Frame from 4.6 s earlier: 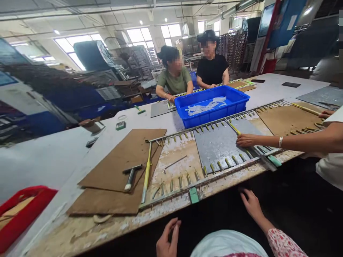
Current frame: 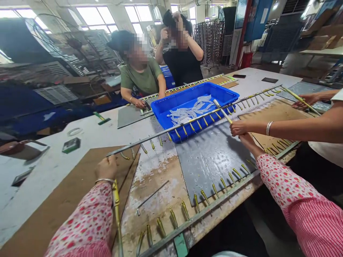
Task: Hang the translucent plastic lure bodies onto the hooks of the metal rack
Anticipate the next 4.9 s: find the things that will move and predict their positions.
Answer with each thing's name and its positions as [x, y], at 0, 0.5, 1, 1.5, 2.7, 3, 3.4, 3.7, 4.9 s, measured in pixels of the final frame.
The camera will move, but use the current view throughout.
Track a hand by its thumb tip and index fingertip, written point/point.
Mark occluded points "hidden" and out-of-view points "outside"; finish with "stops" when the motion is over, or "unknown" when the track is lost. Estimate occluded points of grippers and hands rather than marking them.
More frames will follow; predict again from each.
metal rack with yellow hooks: [234, 127] [235, 130] [232, 134] stops
left hand: [116, 156]/[117, 161] [109, 193]/[101, 189] [167, 222]/[168, 211] [184, 207]/[188, 201] [182, 208]/[186, 202] [182, 207]/[185, 201] [187, 207]/[189, 198] [191, 205]/[193, 196] [181, 203]/[183, 197]
right hand: [236, 131]/[235, 132] [241, 147]/[243, 137] [229, 191]/[224, 188] [201, 245]/[190, 227] [217, 229]/[206, 216] [232, 211]/[224, 200] [227, 219]/[217, 206] [226, 211]/[218, 201] [211, 243]/[200, 227]

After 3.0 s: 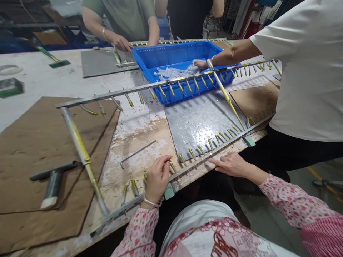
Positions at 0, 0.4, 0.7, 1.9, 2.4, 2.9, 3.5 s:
left hand: [168, 163]/[172, 159] [174, 162]/[176, 155] [177, 161]/[180, 154] [167, 159]/[169, 156] [167, 160]/[169, 157] [168, 159]/[169, 156] [87, 232]/[89, 225]
right hand: [214, 168]/[208, 160] [209, 173]/[201, 164] [209, 168]/[203, 160] [193, 189]/[184, 179] [192, 189]/[184, 176] [223, 162]/[218, 154] [194, 190]/[186, 181]

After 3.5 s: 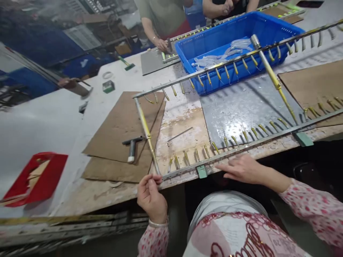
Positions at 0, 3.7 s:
metal rack with yellow hooks: [279, 89] [285, 67]
left hand: [152, 179]/[152, 176] [236, 56]/[234, 67]
right hand: [227, 175]/[219, 165] [282, 77]/[273, 80]

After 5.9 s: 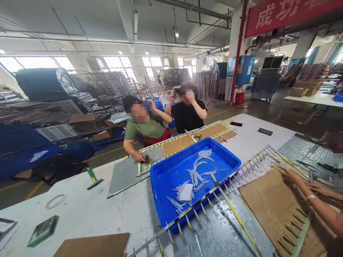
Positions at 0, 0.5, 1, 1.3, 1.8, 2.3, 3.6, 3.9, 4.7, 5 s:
bunch of translucent lure bodies: hidden hidden outside outside [236, 241] [230, 237] [236, 247] [236, 244] [246, 253] [247, 254]

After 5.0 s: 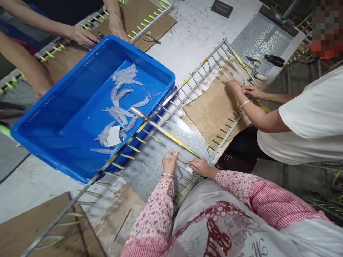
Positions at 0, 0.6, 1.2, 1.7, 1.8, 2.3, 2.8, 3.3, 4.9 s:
bunch of translucent lure bodies: [180, 163] [169, 170] [156, 169] [152, 170] [151, 170] [156, 166] [164, 166] [166, 165] [162, 175]
translucent plastic lure body: [183, 158] [171, 156] stops
left hand: [178, 151]/[175, 153] [156, 157]/[162, 159] [149, 160]/[152, 157] [145, 161]/[149, 158] [146, 161]/[149, 158] [158, 155]/[158, 155] [165, 157]/[164, 157] [168, 157]/[167, 158] [146, 164]/[153, 160]
right hand: [189, 167]/[189, 166] [173, 171]/[172, 166] [141, 147]/[139, 144] [138, 146]/[136, 145] [138, 146]/[136, 145] [178, 167]/[183, 166] [188, 170]/[186, 169] [187, 171]/[184, 170] [168, 174]/[166, 167]

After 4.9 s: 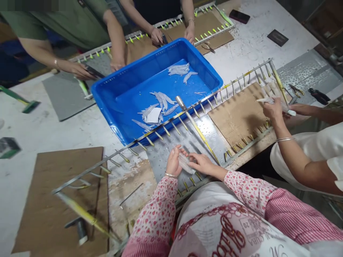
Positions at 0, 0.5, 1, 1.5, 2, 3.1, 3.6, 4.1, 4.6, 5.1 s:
bunch of translucent lure bodies: [185, 163] [175, 155] [173, 154] [174, 156] [176, 155] [182, 161] [182, 160] [181, 160] [169, 164] [163, 160]
left hand: [178, 147]/[180, 147] [173, 147]/[175, 145] [175, 148]/[176, 144] [175, 149]/[177, 145] [178, 149]/[179, 150] [184, 153]/[183, 154] [184, 152]/[183, 153] [184, 151]/[182, 153] [163, 153]/[166, 152] [162, 152]/[167, 151]
right hand: [190, 164]/[188, 157] [171, 139]/[167, 135] [166, 134]/[162, 134] [166, 135]/[162, 134] [171, 137]/[167, 134] [198, 173]/[193, 170] [196, 177]/[195, 170] [198, 175]/[193, 171] [172, 165]/[173, 162] [158, 143]/[155, 142]

